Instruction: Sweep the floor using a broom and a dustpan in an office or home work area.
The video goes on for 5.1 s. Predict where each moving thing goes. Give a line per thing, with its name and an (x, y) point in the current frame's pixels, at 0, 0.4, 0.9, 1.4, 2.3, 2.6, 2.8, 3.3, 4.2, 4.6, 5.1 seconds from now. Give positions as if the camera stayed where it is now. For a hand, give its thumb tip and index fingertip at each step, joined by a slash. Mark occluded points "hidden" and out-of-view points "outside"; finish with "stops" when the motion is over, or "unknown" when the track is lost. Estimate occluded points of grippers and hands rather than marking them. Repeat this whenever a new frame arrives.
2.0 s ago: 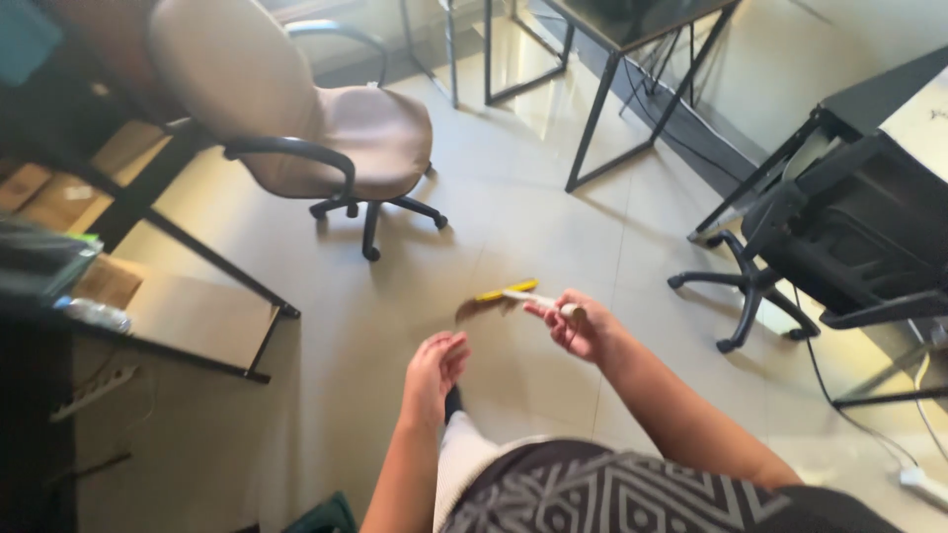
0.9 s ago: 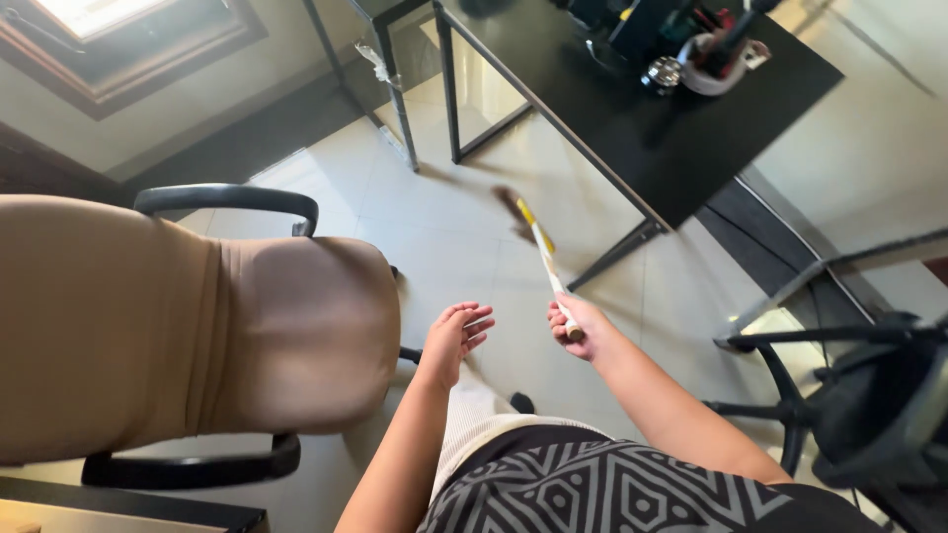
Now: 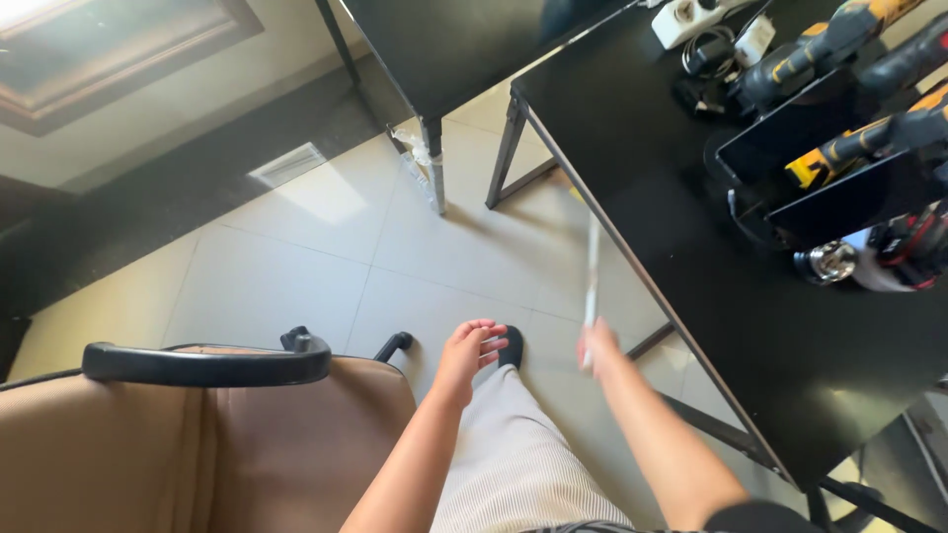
broom with yellow head and white handle: (594, 252) (516, 257) (463, 148) (508, 265) (509, 355) (544, 275) (556, 299) (652, 326) (609, 312) (566, 507) (479, 364)
left hand: (485, 328)/(493, 322) (464, 291)/(472, 285) (431, 316)/(440, 312) (454, 304)/(464, 297) (457, 356)/(465, 349) (480, 362)/(489, 356) (518, 364)/(526, 361) (549, 369)/(556, 368) (493, 381)/(501, 373) (446, 498)/(453, 480) outside
right hand: (588, 322)/(586, 327) (590, 346)/(573, 353) (486, 199)/(483, 200) (587, 333)/(583, 351) (572, 446)/(568, 418) (589, 390)/(591, 361) (582, 406)/(587, 379) (640, 365)/(648, 358) (617, 394)/(610, 393) outside (516, 439)/(515, 429)

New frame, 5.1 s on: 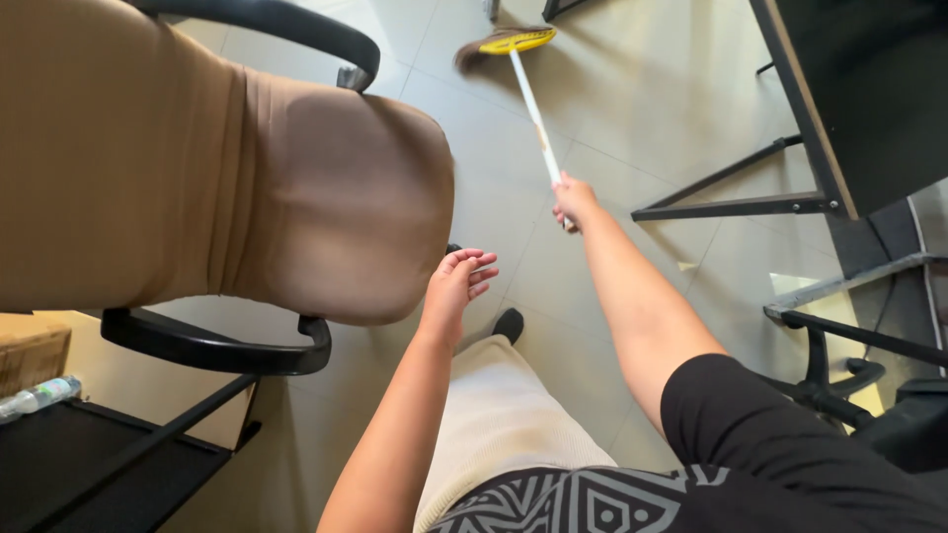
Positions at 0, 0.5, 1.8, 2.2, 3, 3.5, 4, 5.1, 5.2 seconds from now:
broom with yellow head and white handle: (530, 102) (522, 304) (288, 430) (329, 383) (452, 418) (360, 358) (207, 258) (277, 264) (300, 258)
left hand: (471, 259)/(479, 254) (452, 287)/(463, 282) outside outside (28, 136)/outside (145, 147)/(66, 57) outside (265, 23)/outside (290, 33)/outside
right hand: (555, 186)/(554, 183) (554, 429)/(563, 398) (229, 407)/(247, 411) (224, 382)/(218, 334) (409, 290)/(410, 266) (466, 256)/(475, 221) (199, 196)/(260, 155) (342, 197)/(401, 185) (370, 208)/(436, 198)

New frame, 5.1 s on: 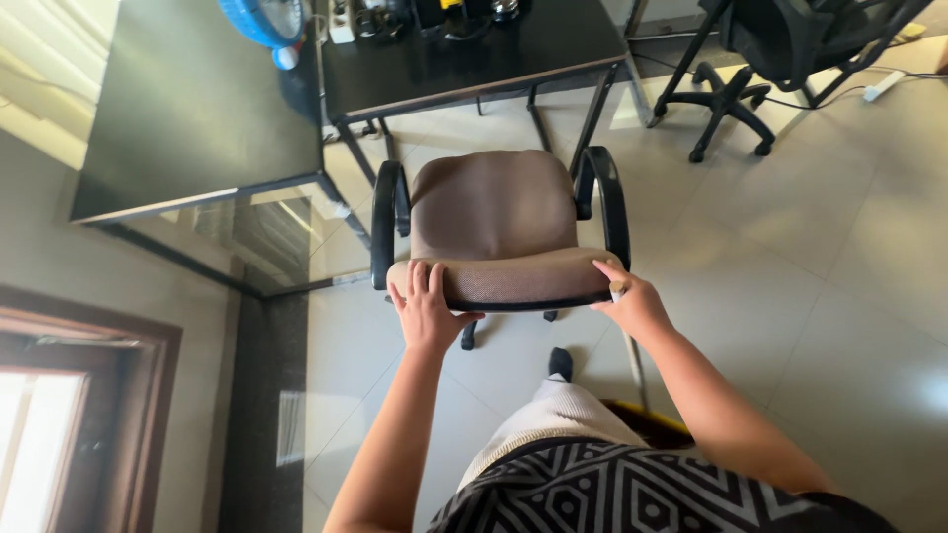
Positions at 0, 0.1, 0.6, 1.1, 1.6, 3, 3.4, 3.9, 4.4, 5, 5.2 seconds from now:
broom with yellow head and white handle: (635, 363) (631, 347) (694, 260) (643, 184) (604, 171) (442, 219) (332, 277) (299, 383) (177, 421) outside outside
left hand: (480, 318)/(438, 264) (493, 301)/(452, 252) (533, 239)/(487, 200) (508, 191)/(468, 151) (465, 156)/(434, 111) (474, 224)/(470, 215) (341, 309)/(322, 302) (249, 401)/(244, 406) (239, 439)/(239, 451) outside outside
right hand: (592, 307)/(596, 259) (604, 288)/(607, 242) (630, 221)/(621, 175) (600, 158)/(592, 118) (563, 125)/(558, 95) (467, 188)/(461, 212) (378, 261)/(375, 259) (304, 334)/(306, 331) (198, 371)/(194, 368) outside outside

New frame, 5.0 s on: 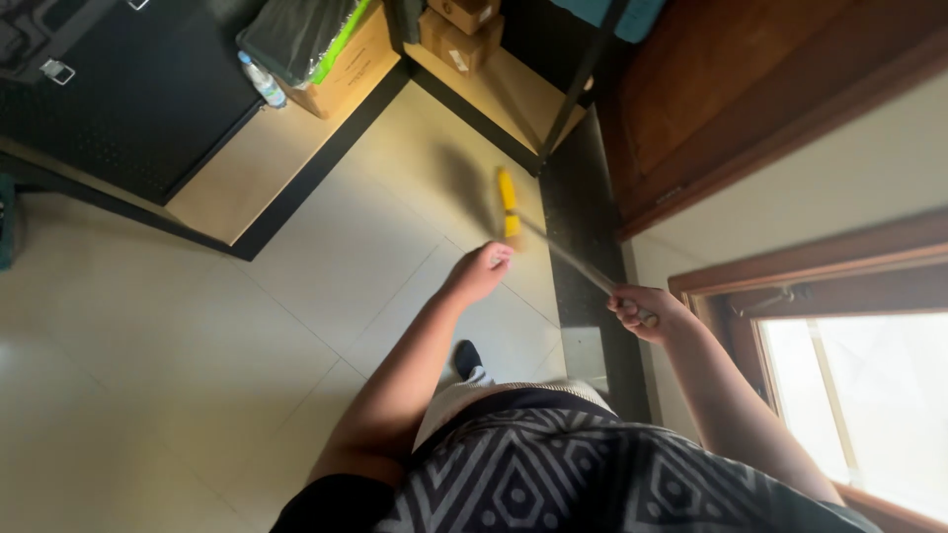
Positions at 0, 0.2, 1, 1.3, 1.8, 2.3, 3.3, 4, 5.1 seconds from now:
broom with yellow head and white handle: (555, 249) (601, 231) (489, 104) (404, 203) (433, 72) (169, 268) (155, 337) (267, 461) outside
left hand: (509, 266)/(508, 256) (481, 238)/(479, 230) (425, 169)/(416, 168) (398, 179)/(388, 179) (331, 157)/(327, 157) (208, 277)/(207, 281) (198, 346)/(199, 356) (158, 467)/(159, 475) outside
right hand: (613, 292)/(609, 295) (585, 275)/(590, 277) (506, 141)/(508, 134) (446, 174)/(449, 172) (448, 94)/(451, 85) (196, 239)/(196, 231) (108, 281)/(120, 276) (195, 411)/(200, 398) outside

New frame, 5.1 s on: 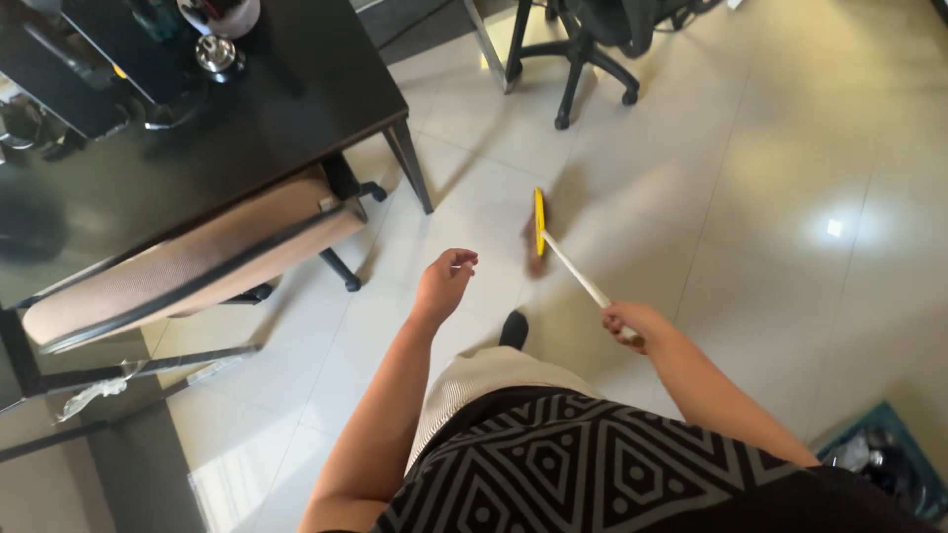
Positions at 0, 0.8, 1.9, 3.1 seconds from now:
broom with yellow head and white handle: (570, 268) (496, 97) outside (441, 15)
left hand: (469, 264)/(472, 257) (429, 53)/(433, 49) outside (426, 59)/(414, 48)
right hand: (598, 310)/(598, 314) (534, 138)/(532, 141) outside (491, 51)/(492, 59)

